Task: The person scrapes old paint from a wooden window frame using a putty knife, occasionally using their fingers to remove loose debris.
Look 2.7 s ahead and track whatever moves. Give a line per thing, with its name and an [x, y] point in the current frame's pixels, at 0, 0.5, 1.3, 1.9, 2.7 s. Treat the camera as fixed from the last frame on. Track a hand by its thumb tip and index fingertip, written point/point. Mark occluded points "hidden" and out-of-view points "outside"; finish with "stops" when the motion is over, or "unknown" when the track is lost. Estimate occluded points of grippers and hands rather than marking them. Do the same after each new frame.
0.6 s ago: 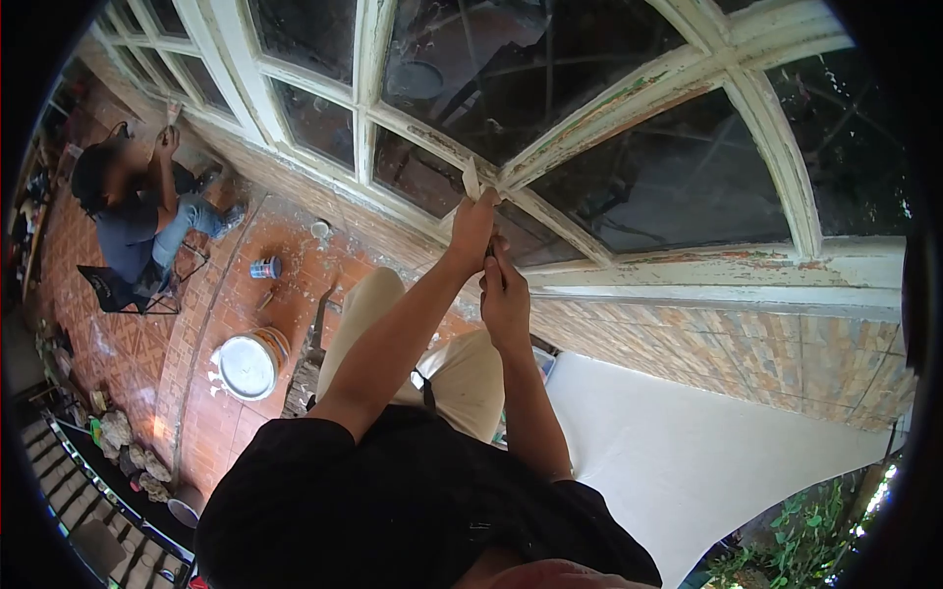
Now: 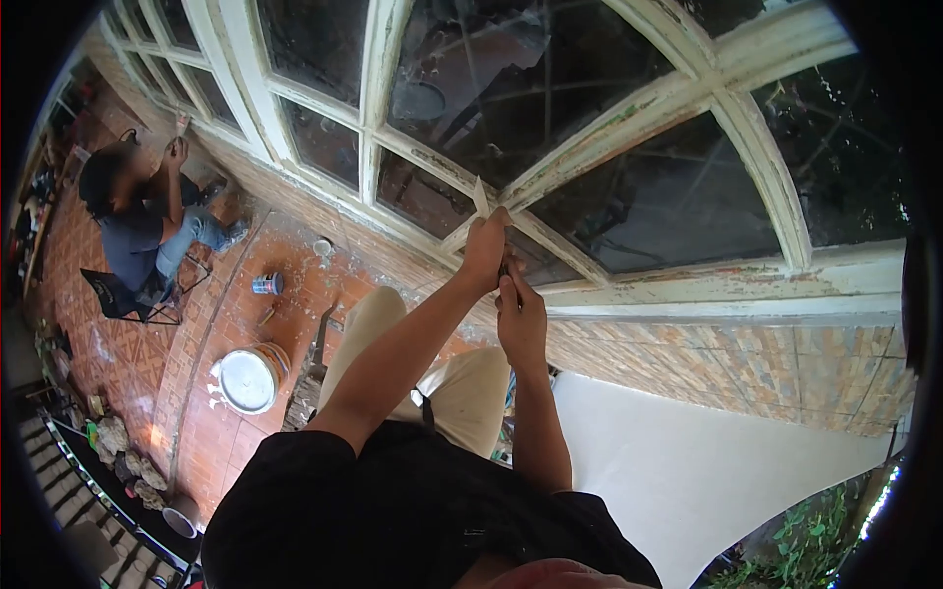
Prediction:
putty knife with dark handle: [501, 247] [505, 248] [503, 246] [498, 240] [489, 233]
left hand: [508, 212]/[498, 226] [512, 214]/[504, 224] [508, 211]/[495, 222] [501, 204]/[492, 219] [495, 197]/[489, 211]

